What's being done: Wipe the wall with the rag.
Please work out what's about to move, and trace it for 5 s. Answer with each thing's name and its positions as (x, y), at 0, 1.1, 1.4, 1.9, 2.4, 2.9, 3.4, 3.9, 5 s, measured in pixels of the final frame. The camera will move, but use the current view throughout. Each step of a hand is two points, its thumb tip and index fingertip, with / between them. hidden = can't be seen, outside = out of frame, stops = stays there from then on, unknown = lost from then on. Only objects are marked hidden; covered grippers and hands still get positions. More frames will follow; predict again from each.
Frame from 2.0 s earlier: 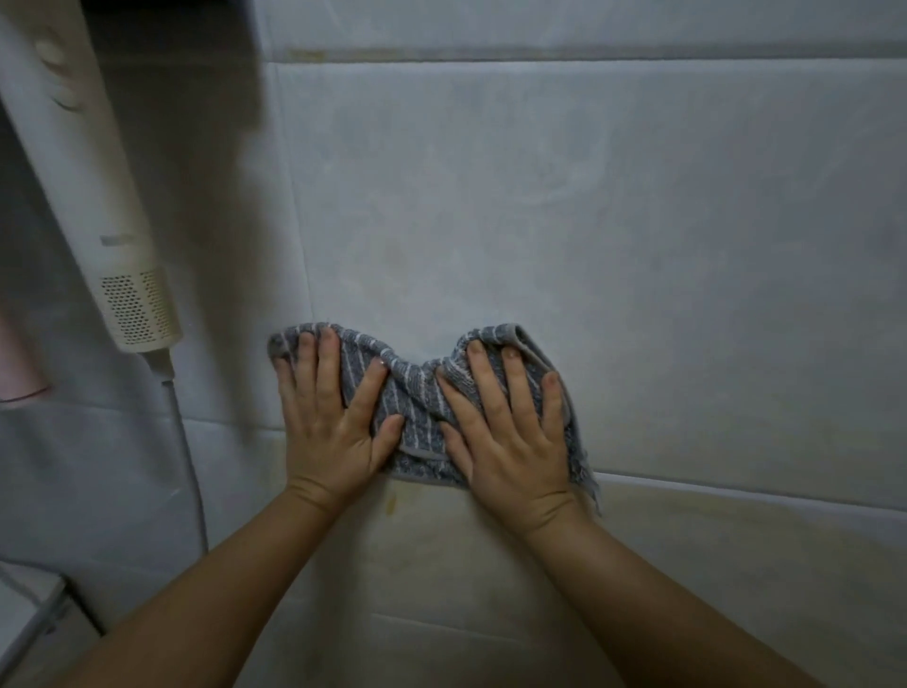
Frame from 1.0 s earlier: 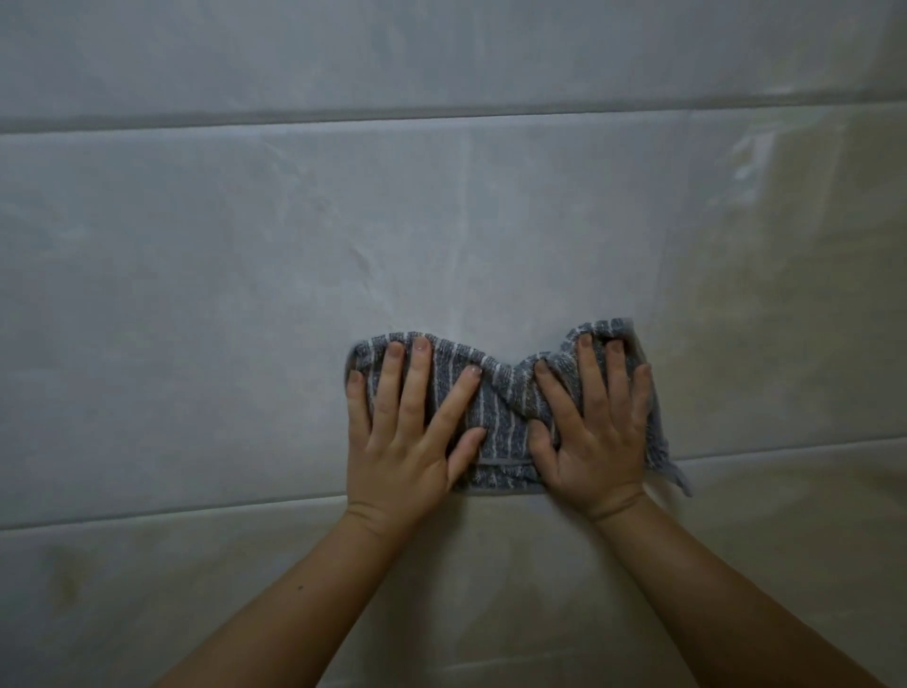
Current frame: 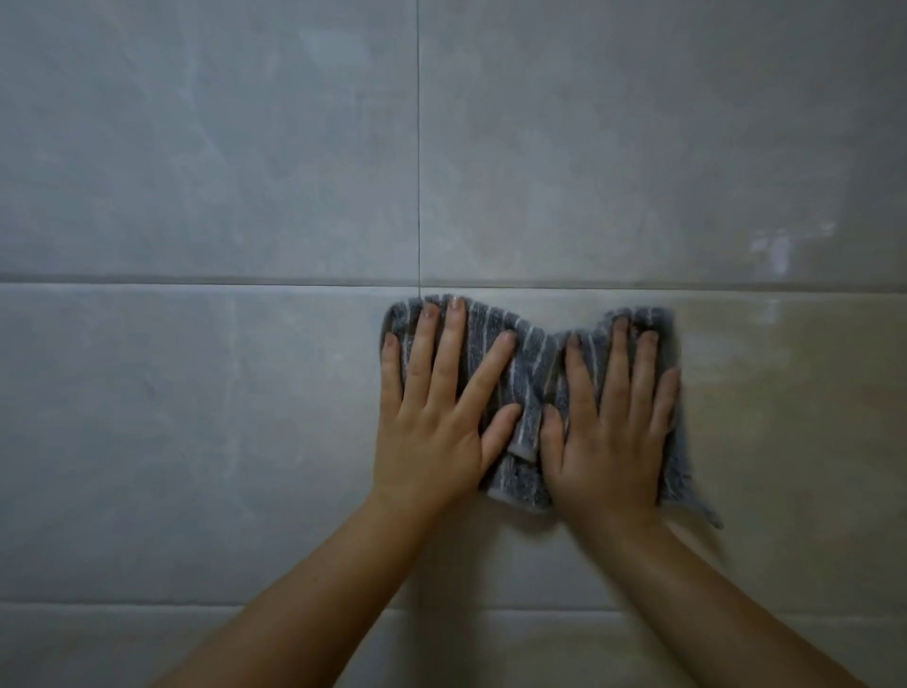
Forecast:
gray striped rag: (530, 397) (661, 336) (670, 388) (766, 418) (844, 428) outside outside (896, 442) (446, 549)
left hand: (509, 393)/(497, 326) (643, 349)/(631, 278) (658, 385)/(650, 315) (750, 408)/(735, 338) (823, 432)/(821, 360) outside outside (852, 452)/(852, 384) (429, 547)/(413, 486)
right hand: (551, 394)/(579, 330) (696, 342)/(726, 284) (696, 382)/(715, 320) (792, 405)/(811, 345) (859, 424)/(902, 363) outside outside outside (467, 541)/(466, 489)

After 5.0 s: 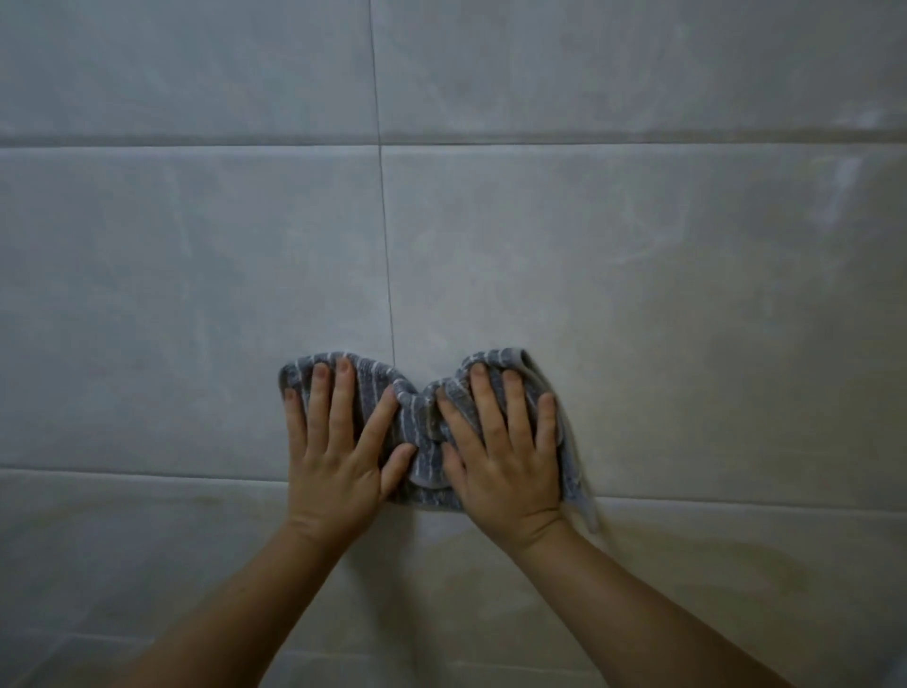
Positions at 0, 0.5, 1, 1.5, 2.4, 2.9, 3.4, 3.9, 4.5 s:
gray striped rag: (425, 437) (620, 449) (837, 434) (904, 399) outside (681, 422) (457, 519) (423, 627) (506, 656)
left hand: (410, 435)/(392, 377) (598, 455)/(593, 396) (795, 439)/(796, 377) (873, 390)/(885, 314) outside (638, 426)/(650, 361) (475, 534)/(500, 463) (400, 550)/(448, 564) (460, 515)/(503, 537)
right hand: (448, 431)/(446, 381) (649, 441)/(658, 392) (870, 423)/(897, 366) outside outside (691, 418)/(731, 359) (508, 496)/(516, 449) (489, 566)/(482, 521) (551, 612)/(500, 538)

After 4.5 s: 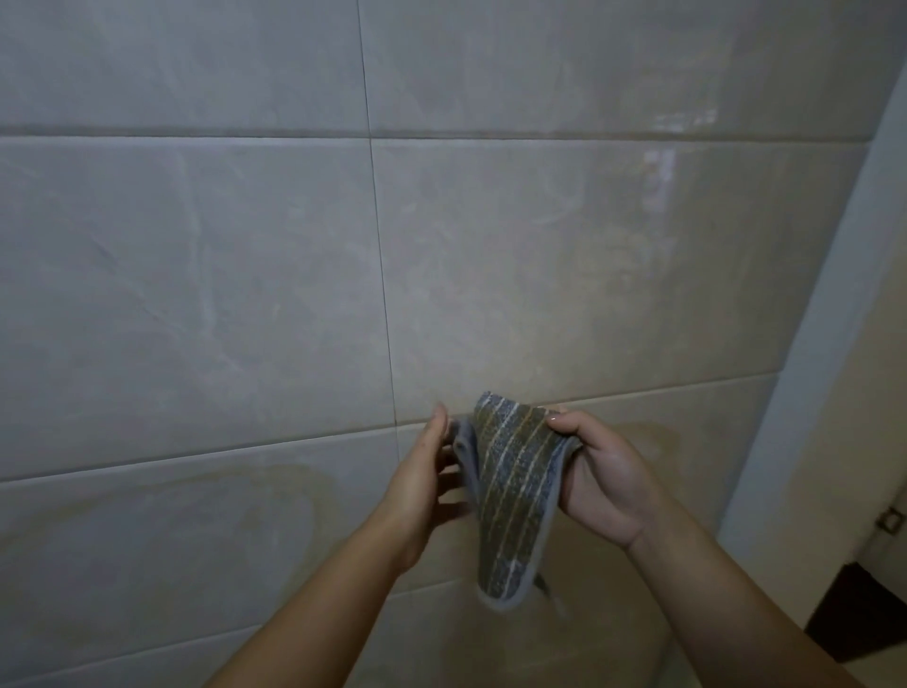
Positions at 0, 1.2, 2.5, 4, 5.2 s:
gray striped rag: (513, 489) (484, 413) (466, 398) (455, 471) (587, 401)
left hand: (462, 412)/(490, 429) (405, 386)/(403, 360) (448, 426)/(437, 378) (442, 488)/(432, 438) (588, 419)/(583, 366)
right hand: (546, 428)/(493, 421) (555, 359)/(575, 344) (470, 383)/(491, 347) (468, 464)/(478, 427) (605, 399)/(623, 358)

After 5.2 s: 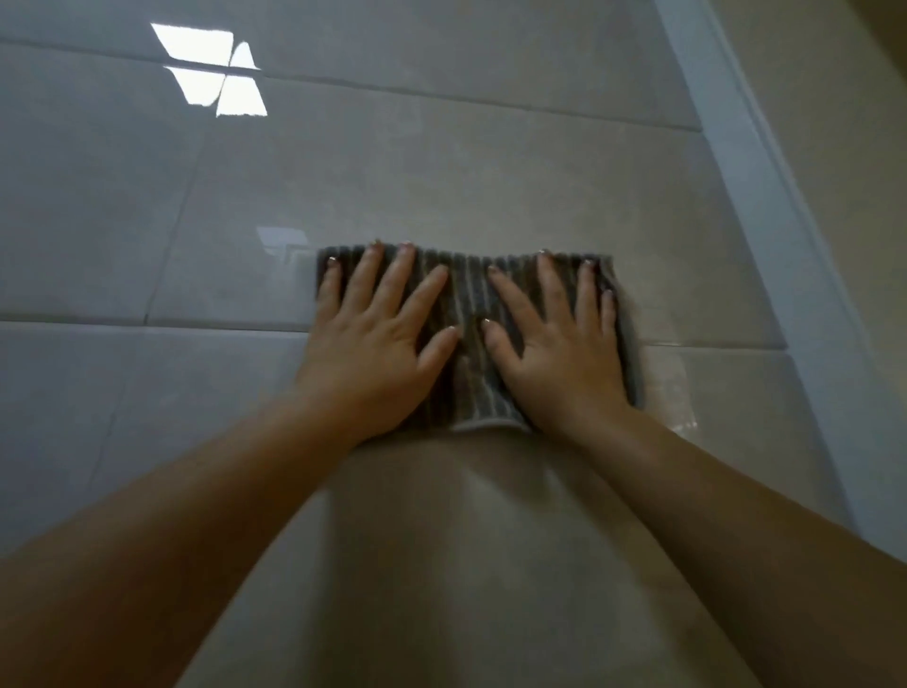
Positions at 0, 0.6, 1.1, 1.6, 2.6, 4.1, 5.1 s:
gray striped rag: (471, 340) (570, 355) (631, 354) (591, 467) (326, 543) (236, 661) (656, 650)
left hand: (459, 332)/(442, 263) (566, 359)/(542, 287) (627, 340)/(603, 275) (554, 464)/(542, 383) (296, 554)/(285, 452) (168, 671)/(182, 548) (629, 674)/(593, 557)
right hand: (495, 332)/(506, 272) (596, 351)/(604, 289) (648, 347)/(650, 290) (599, 459)/(613, 392) (367, 532)/(374, 445) (266, 631)/(301, 529) (678, 646)/(677, 553)

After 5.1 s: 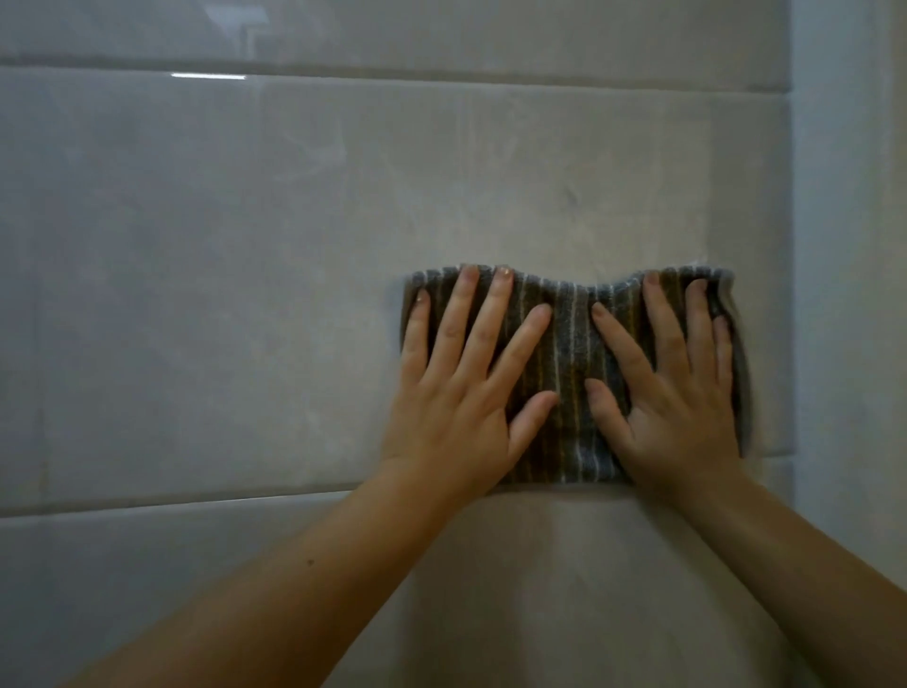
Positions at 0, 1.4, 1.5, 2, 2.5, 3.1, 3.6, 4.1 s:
gray striped rag: (570, 376) outside outside outside outside outside outside outside
left hand: (543, 392)/(525, 307) outside outside outside outside outside outside outside
right hand: (592, 375)/(606, 303) outside/(24, 257) outside outside outside outside outside outside

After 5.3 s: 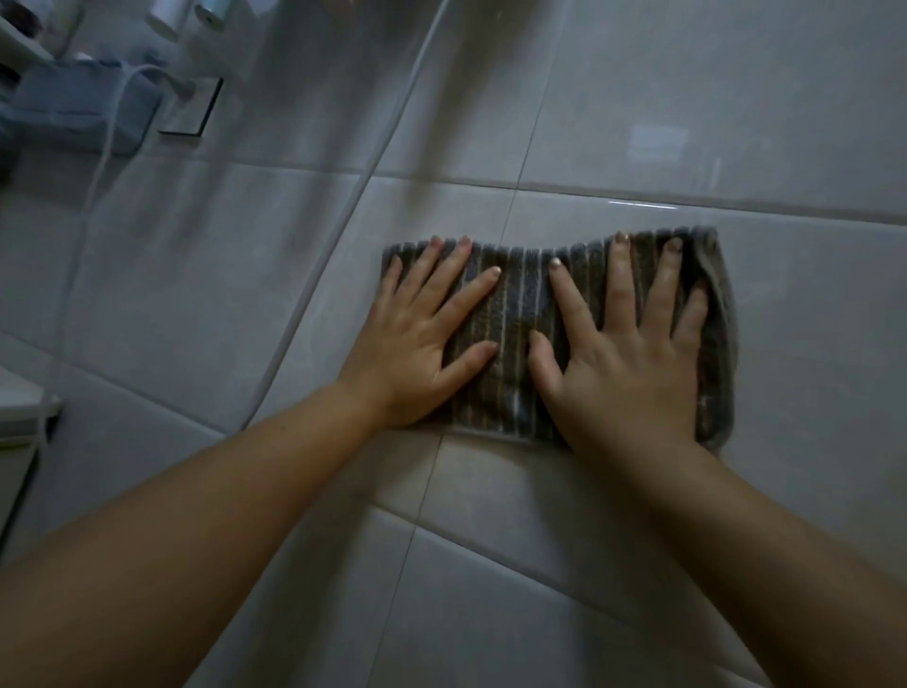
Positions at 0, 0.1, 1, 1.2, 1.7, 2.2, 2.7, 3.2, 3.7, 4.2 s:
gray striped rag: (536, 340) (512, 354) (723, 408) (689, 541) (839, 585) outside outside outside outside outside
left hand: (483, 345)/(482, 272) (467, 358)/(466, 285) (657, 420)/(659, 331) (641, 512)/(648, 417) (790, 559)/(792, 450) outside outside outside outside outside
right hand: (542, 338)/(570, 268) (524, 345)/(551, 277) (742, 424)/(789, 341) (688, 550)/(722, 458) (831, 594)/(887, 495) outside outside outside outside outside

